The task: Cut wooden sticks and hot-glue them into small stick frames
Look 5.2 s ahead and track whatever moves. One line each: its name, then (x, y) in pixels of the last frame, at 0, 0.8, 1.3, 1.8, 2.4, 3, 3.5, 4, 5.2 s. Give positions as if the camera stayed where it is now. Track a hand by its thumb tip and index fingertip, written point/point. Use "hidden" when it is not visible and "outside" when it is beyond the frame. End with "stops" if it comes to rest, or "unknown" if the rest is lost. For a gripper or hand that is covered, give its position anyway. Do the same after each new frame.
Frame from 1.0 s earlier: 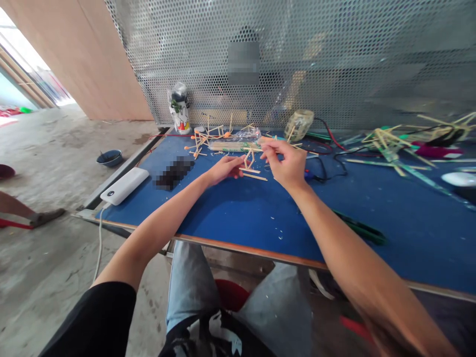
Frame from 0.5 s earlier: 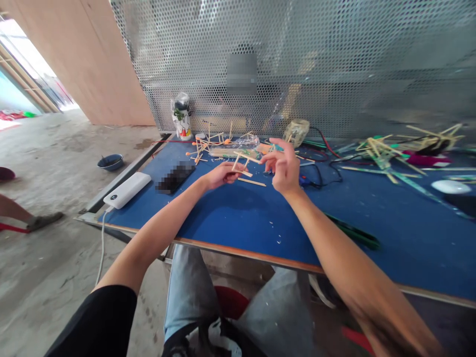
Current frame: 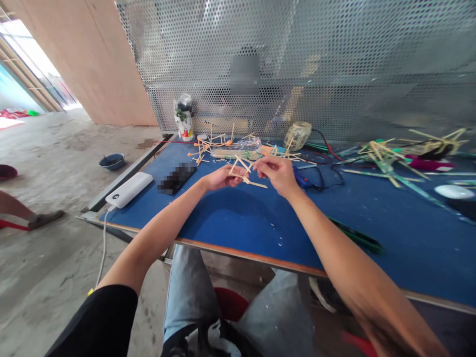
small wooden stick frame: (240, 170) (241, 172) (244, 169) (244, 166) (248, 171) (249, 172) (249, 172) (248, 189) (241, 200)
blue hot glue gun: (301, 180) (301, 180) (301, 180) (301, 180) (301, 180) (301, 180) (301, 180) hidden (249, 165)
left hand: (247, 176)/(244, 179) (246, 172)/(244, 178) (248, 171)/(246, 175) (245, 164)/(244, 165) (247, 169)/(246, 170) (247, 172)/(248, 172) (246, 172)/(243, 172) (244, 182)/(243, 181) (238, 183)/(244, 186)
right hand: (255, 163)/(255, 167) (254, 163)/(252, 163) (274, 147)/(273, 153) (260, 156)/(262, 159) (255, 165)/(254, 168) (255, 165)/(254, 169) (288, 158)/(299, 162) unknown

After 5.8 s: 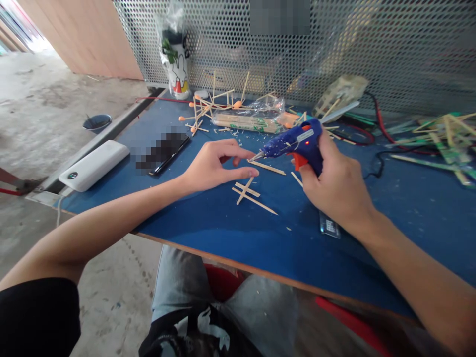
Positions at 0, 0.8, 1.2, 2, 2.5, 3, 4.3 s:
left hand: (261, 174)/(254, 161) (239, 149)/(237, 150) (222, 135)/(224, 136) (228, 151)/(225, 152) (230, 147)/(230, 150) (231, 143)/(232, 146) (234, 134)/(221, 144)
right hand: (301, 165)/(308, 123) (317, 149)/(329, 134) (367, 143)/(382, 135) (319, 150)/(343, 127) (318, 154)/(330, 137) (315, 155)/(326, 139) (313, 157)/(326, 141)

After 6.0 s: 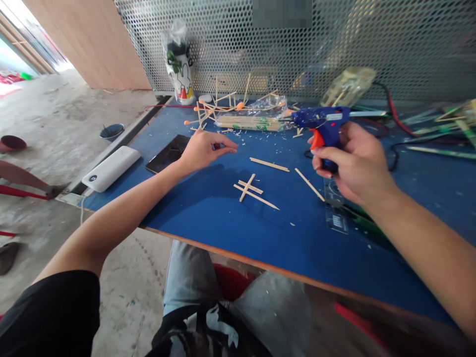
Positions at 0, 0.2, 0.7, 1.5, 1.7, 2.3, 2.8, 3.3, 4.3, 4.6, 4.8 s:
blue hot glue gun: (323, 123) (323, 123) (324, 122) (323, 122) (323, 123) (322, 123) (339, 122) (334, 144) (325, 186) stops
left hand: (237, 149)/(234, 149) (239, 148)/(229, 153) (239, 151)/(227, 152) (237, 151)/(228, 152) (236, 143)/(232, 151) (237, 153)/(236, 145) (238, 149)/(231, 157) (243, 187)/(245, 185) (237, 188)/(234, 188) stops
right hand: (310, 153)/(325, 135) (309, 153)/(324, 136) (310, 153)/(324, 134) (309, 154)/(322, 135) (309, 154)/(322, 135) (308, 155)/(321, 136) (310, 145)/(324, 145) unknown

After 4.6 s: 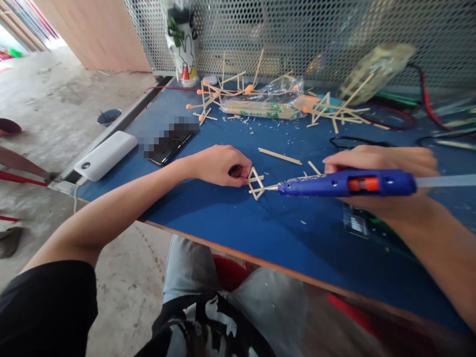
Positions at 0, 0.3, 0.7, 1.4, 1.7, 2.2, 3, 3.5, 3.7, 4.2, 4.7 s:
small wooden stick frame: (257, 184) (256, 185) (256, 184) (257, 184) (256, 184) (256, 184) (257, 184) (256, 187) (258, 187) (259, 185) (259, 175)
blue hot glue gun: (346, 183) (347, 185) (346, 185) (344, 185) (344, 186) (343, 186) (338, 169) (343, 137) (342, 134) (349, 157) (315, 174)
right hand: (324, 166)/(325, 165) (325, 164)/(323, 161) (326, 165)/(323, 162) (328, 162)/(321, 159) (328, 165)/(319, 160) (326, 163)/(323, 161) (330, 160)/(314, 153) (322, 158)/(340, 158) (318, 157)/(333, 157) (320, 167)/(341, 169) (300, 175)/(312, 177)

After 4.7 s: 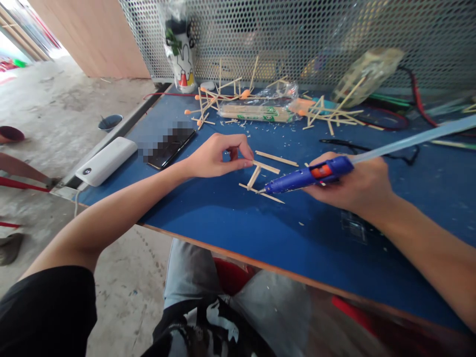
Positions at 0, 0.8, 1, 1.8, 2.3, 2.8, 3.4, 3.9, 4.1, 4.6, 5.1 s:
small wooden stick frame: (256, 178) (254, 178) (254, 178) (254, 178) (254, 178) (254, 161) (249, 152) stops
blue hot glue gun: (311, 176) (295, 185) (294, 184) (291, 182) (292, 181) (316, 160) (341, 136) (346, 161) stops
left hand: (254, 165)/(246, 163) (251, 167)/(243, 163) (251, 168)/(243, 164) (251, 168)/(244, 164) (251, 167)/(245, 163) (241, 153)/(239, 152) (233, 154)/(235, 150) (234, 155)/(235, 153) (231, 154)/(236, 150) (232, 154)/(236, 150) (235, 152)/(238, 148)
right hand: (296, 177)/(309, 178) (300, 177)/(293, 177) (300, 175)/(292, 176) (298, 177)/(292, 176) (304, 172)/(295, 170) unknown

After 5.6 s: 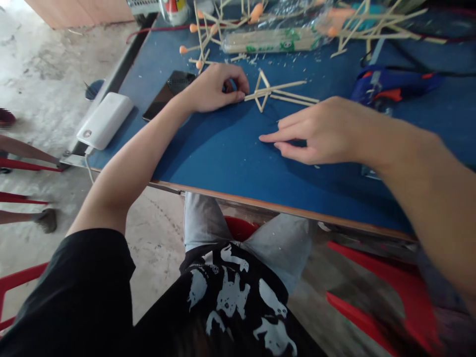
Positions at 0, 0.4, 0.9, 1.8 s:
right hand: (276, 143)/(261, 144) (275, 144)/(258, 143) (280, 137)/(260, 138) (275, 111)/(272, 111)

